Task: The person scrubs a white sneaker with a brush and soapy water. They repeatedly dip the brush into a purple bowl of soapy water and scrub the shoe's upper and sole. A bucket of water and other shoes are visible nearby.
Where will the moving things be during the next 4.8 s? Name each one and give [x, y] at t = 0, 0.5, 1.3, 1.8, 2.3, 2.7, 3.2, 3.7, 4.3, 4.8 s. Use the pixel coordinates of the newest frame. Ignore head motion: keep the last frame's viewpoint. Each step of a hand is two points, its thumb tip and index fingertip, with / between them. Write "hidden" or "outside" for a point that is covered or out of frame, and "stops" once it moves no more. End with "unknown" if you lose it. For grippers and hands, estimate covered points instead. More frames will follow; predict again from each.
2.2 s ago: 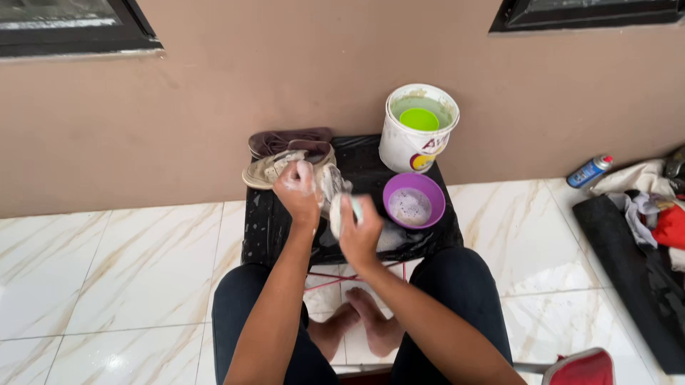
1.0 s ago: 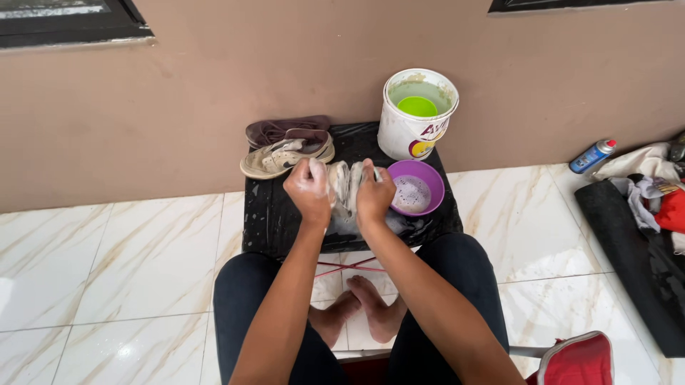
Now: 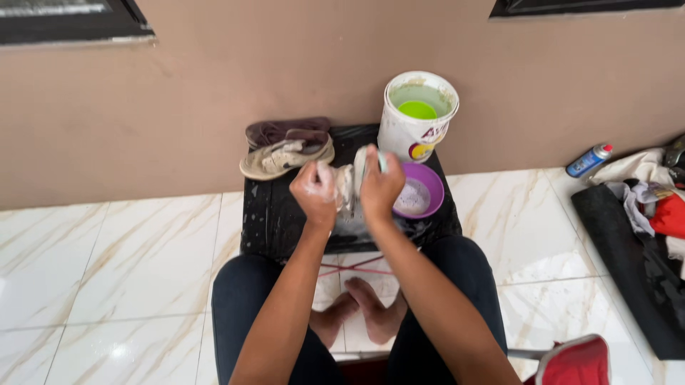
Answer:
soapy white sneaker: [341, 189] [324, 178] [306, 210] [315, 214] [320, 211] [320, 211] [320, 211] [322, 211] [321, 213] [327, 211]
pale green scrub brush: [366, 169] [407, 181] [340, 196] [339, 198] [341, 210] [340, 215] [346, 210] [342, 212] [338, 208] [335, 225]
left hand: [317, 161]/[324, 181] [328, 158]/[311, 153] [304, 215]/[292, 192] [310, 233]/[305, 192] [309, 229]/[305, 192] [310, 230]/[303, 194] [315, 231]/[306, 194] [313, 228]/[308, 194] [307, 252]/[307, 195] [310, 252]/[310, 196]
right hand: [369, 148]/[369, 161] [397, 169]/[405, 165] [328, 198]/[331, 198] [327, 199]/[333, 201] [331, 217]/[334, 217] [328, 217]/[332, 221] [336, 212]/[342, 213] [333, 218]/[335, 222] [327, 212]/[330, 213] [322, 231]/[331, 235]

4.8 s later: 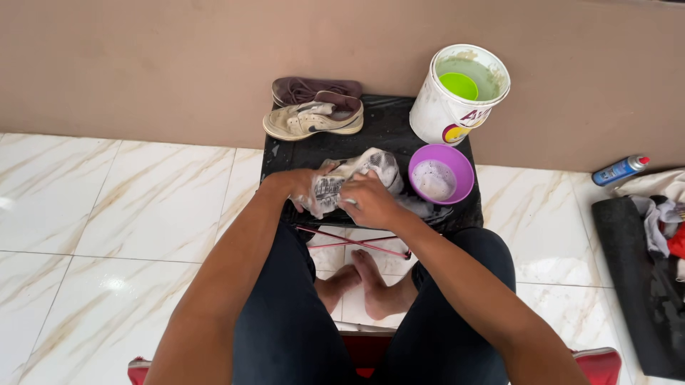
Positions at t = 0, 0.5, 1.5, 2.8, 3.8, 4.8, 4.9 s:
pale green scrub brush: [354, 198] [366, 181] [366, 186] [367, 168] [341, 214] [340, 192] [341, 197]
right hand: [340, 202]/[349, 208] [356, 180]/[359, 183] [355, 187]/[360, 189] [356, 171]/[358, 174] [327, 219]/[333, 223] [328, 191]/[332, 197] [328, 201]/[331, 206]

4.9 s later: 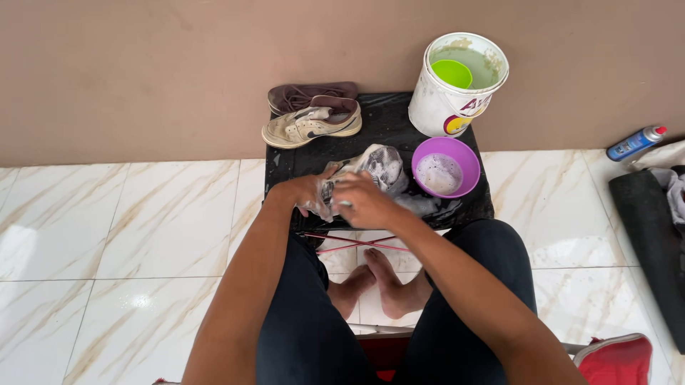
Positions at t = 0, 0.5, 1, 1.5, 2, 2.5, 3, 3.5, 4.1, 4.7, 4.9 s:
soapy white sneaker: [353, 181] [339, 184] stops
pale green scrub brush: [347, 201] [362, 194] [375, 177] [355, 194] [368, 191] [366, 178] [356, 174] [361, 172] [360, 191] [371, 163] [356, 173]
left hand: [332, 224]/[334, 169] [316, 227]/[322, 168] [316, 228]/[321, 168] [316, 229]/[320, 172] [317, 230]/[321, 172] [319, 228]/[321, 171] [324, 227]/[323, 166] stops
right hand: [335, 206]/[338, 211] [341, 197]/[357, 204] [366, 182]/[371, 185] [340, 198]/[344, 199] [360, 187]/[362, 193] [351, 180]/[359, 185] [349, 167]/[348, 178] [362, 155]/[355, 161] [357, 171]/[351, 178] [370, 153]/[364, 163] [358, 164]/[352, 175]

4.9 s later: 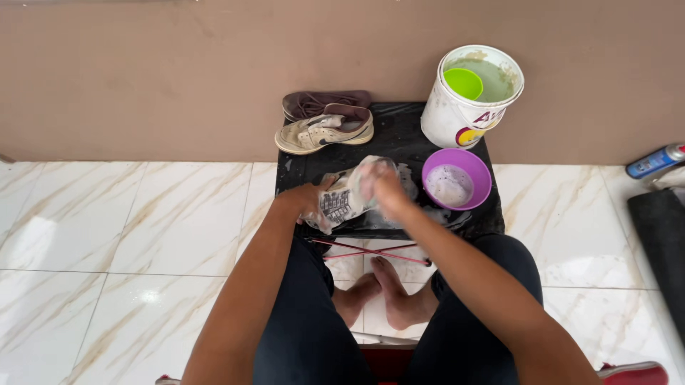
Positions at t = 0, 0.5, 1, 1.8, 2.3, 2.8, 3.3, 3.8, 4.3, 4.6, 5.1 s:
pale green scrub brush: [366, 183] [377, 173] [363, 187] [369, 185] [382, 177] [375, 183] [348, 202] [362, 203] [377, 198] [384, 189] [357, 195]
right hand: [368, 174]/[362, 185] [376, 157]/[367, 162] [355, 178]/[354, 184] [365, 174]/[359, 185] [376, 160]/[370, 168] [367, 177]/[373, 183] [335, 210]/[345, 216] [354, 196]/[358, 205] [365, 190]/[372, 201] [374, 181]/[383, 188] [348, 197]/[357, 207]

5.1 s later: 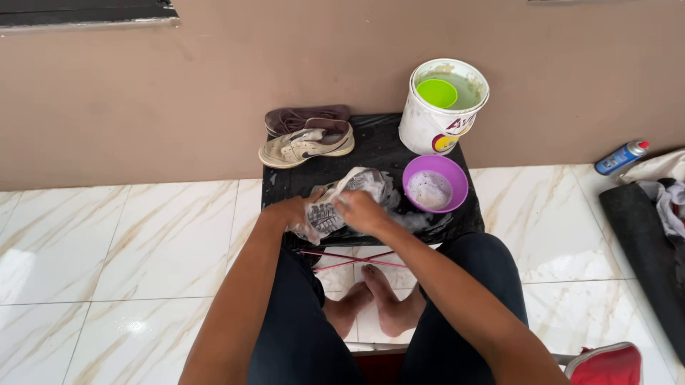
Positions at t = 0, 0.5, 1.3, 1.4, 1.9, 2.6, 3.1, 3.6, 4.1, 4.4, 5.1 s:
pale green scrub brush: [341, 203] [347, 189] [335, 211] [330, 203] [343, 189] [342, 208] [333, 221] [348, 211] [335, 215] [408, 171] [419, 184]
left hand: [321, 240]/[320, 189] [328, 241]/[321, 188] [322, 247]/[321, 192] [322, 242]/[320, 190] [323, 242]/[318, 191] [322, 241]/[319, 187] [315, 239]/[322, 187] [316, 241]/[320, 187] [314, 242]/[320, 186] [326, 238]/[320, 183] [370, 183]/[354, 156]
right hand: [332, 206]/[342, 215] [334, 187]/[345, 197] [321, 217]/[329, 213] [318, 212]/[333, 223] [328, 192]/[337, 197] [327, 212]/[335, 214] [317, 223]/[325, 232] [336, 208]/[342, 216] [320, 210]/[329, 220] [402, 152]/[406, 164] [415, 180]/[419, 179]

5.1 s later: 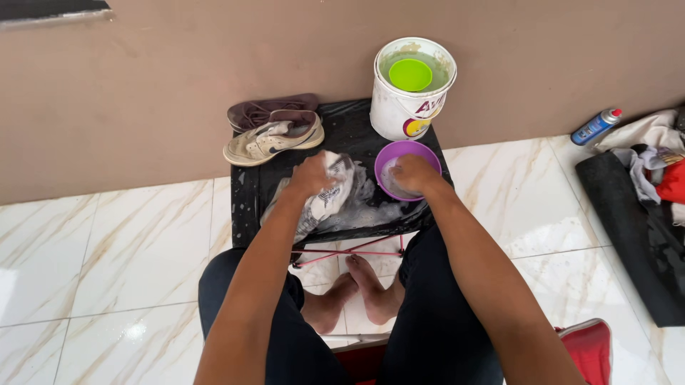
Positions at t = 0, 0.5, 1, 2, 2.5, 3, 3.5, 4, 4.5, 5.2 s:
soapy white sneaker: [316, 196] [308, 166] [300, 178] [316, 197] [316, 200] [316, 195] [314, 201] [307, 202] [303, 208] [294, 202]
pale green scrub brush: [396, 174] [395, 174] [350, 172] [332, 174] [344, 185] [335, 175] [337, 181] [334, 178] [339, 198] [329, 191]
left hand: [344, 178]/[326, 151] [335, 181]/[312, 113] [282, 153]/[295, 141] [291, 160]/[299, 178] [287, 166]/[298, 182] [289, 164]/[299, 172] [282, 173]/[298, 179] [285, 166]/[299, 177] [291, 176]/[295, 181] [276, 178]/[279, 175]
right hand: [391, 171]/[396, 169] [390, 165]/[395, 162] [351, 162]/[348, 166] [330, 157]/[332, 180] [347, 170]/[345, 187] [334, 163]/[334, 174] [338, 163]/[333, 177] [340, 162]/[336, 181] [339, 184]/[338, 195] [325, 173]/[326, 190]

